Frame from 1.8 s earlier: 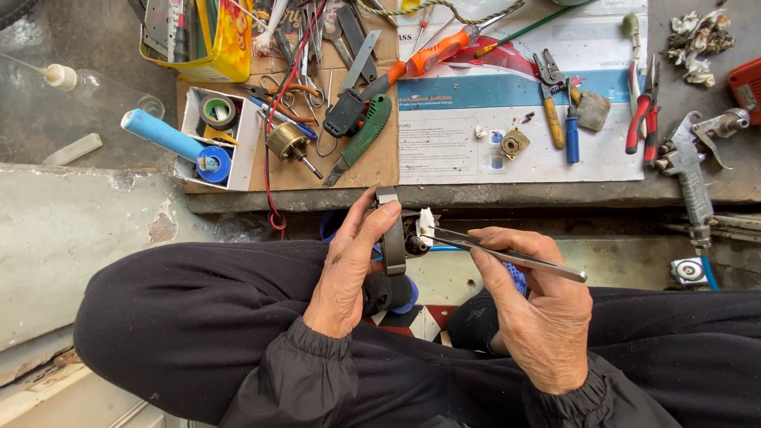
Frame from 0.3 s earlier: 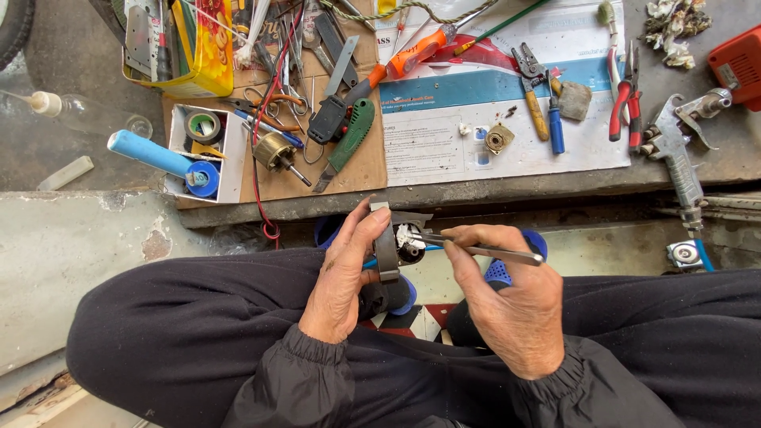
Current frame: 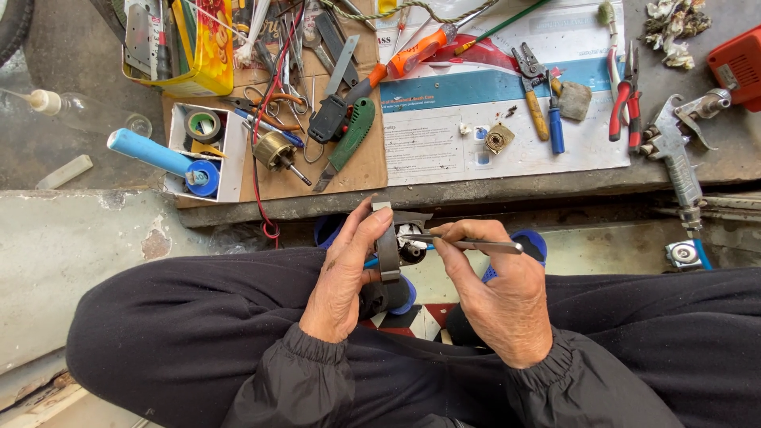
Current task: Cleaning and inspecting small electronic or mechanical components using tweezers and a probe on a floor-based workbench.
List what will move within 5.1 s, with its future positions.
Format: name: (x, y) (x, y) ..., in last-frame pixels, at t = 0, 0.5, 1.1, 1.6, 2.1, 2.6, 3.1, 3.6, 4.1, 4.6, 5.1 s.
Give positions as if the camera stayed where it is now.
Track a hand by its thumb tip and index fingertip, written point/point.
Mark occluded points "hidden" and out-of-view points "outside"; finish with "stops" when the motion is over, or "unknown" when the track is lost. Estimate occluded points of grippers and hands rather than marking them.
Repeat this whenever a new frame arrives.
long steel tweezers: (464, 243) (471, 248) (465, 247) (459, 271) (482, 261) (475, 268) (482, 273) (482, 272) (467, 279) (464, 279) (471, 277)
small white tissue wad: (410, 238) (411, 237) (414, 239) (411, 238) (413, 241) (417, 249) (421, 248) (423, 250) (418, 243) (413, 241) (407, 237)
left hand: (378, 221)/(380, 199) (378, 221)/(378, 199) (383, 223)/(380, 196) (377, 221)/(370, 196) (381, 223)/(372, 193) (393, 229)/(385, 192) (396, 229)/(386, 191) (396, 232)/(391, 189) (387, 225)/(379, 189) (374, 222)/(372, 191) (371, 226)/(370, 194)
right hand: (440, 252)/(447, 233) (443, 254)/(454, 235) (445, 255)/(452, 235) (441, 271)/(442, 252) (456, 272)/(462, 246) (457, 283)/(454, 261) (465, 289)/(460, 267) (464, 284)/(460, 262) (451, 285)/(453, 265) (445, 283)/(450, 268) (446, 278)/(458, 270)

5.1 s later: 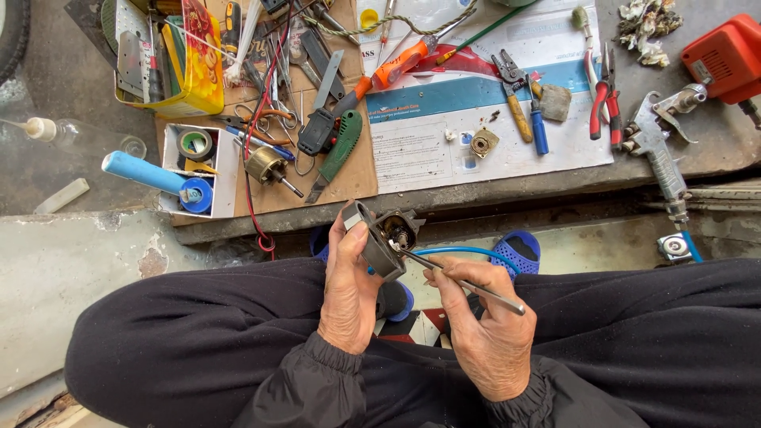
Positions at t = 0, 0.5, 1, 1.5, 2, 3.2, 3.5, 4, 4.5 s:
grey metal gear housing: (383, 240) (392, 244) (393, 243) (392, 242) (397, 242) (401, 245) stops
long steel tweezers: (460, 281) (455, 283) (450, 290) (447, 297) (443, 293) (462, 291) (456, 299) (462, 289) (454, 284)
small white tissue wad: (396, 244) (400, 234) (400, 232) (401, 232) (404, 232) (409, 235) (411, 233) (411, 232) (410, 227)
left hand: (360, 234)/(359, 203) (369, 240)/(371, 213) (369, 237)/(372, 213) (367, 238)/(374, 212) (376, 243)/(369, 204) (382, 244)/(374, 207) (375, 241)/(397, 225) (379, 242)/(391, 226) (385, 243)/(388, 217)
right hand: (436, 282)/(447, 274) (430, 284)/(442, 276) (427, 292)/(436, 281) (420, 292)/(430, 283) (420, 286)/(428, 279) (436, 289)/(450, 283) (430, 291)/(440, 288) (436, 286)/(451, 280) (433, 282)/(439, 272)

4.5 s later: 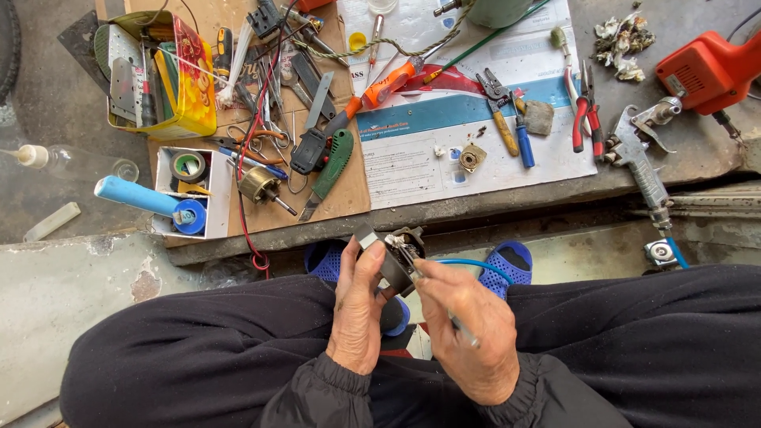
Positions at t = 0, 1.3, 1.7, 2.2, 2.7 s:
long steel tweezers: (439, 295) (440, 279) (447, 268) (453, 276) (461, 277)
small white tissue wad: (395, 240) (399, 249) (405, 249) stops
right hand: (419, 293)/(424, 283) (427, 283)/(428, 272) (434, 274)/(434, 264) (437, 278)/(441, 267) (441, 281)/(448, 270)

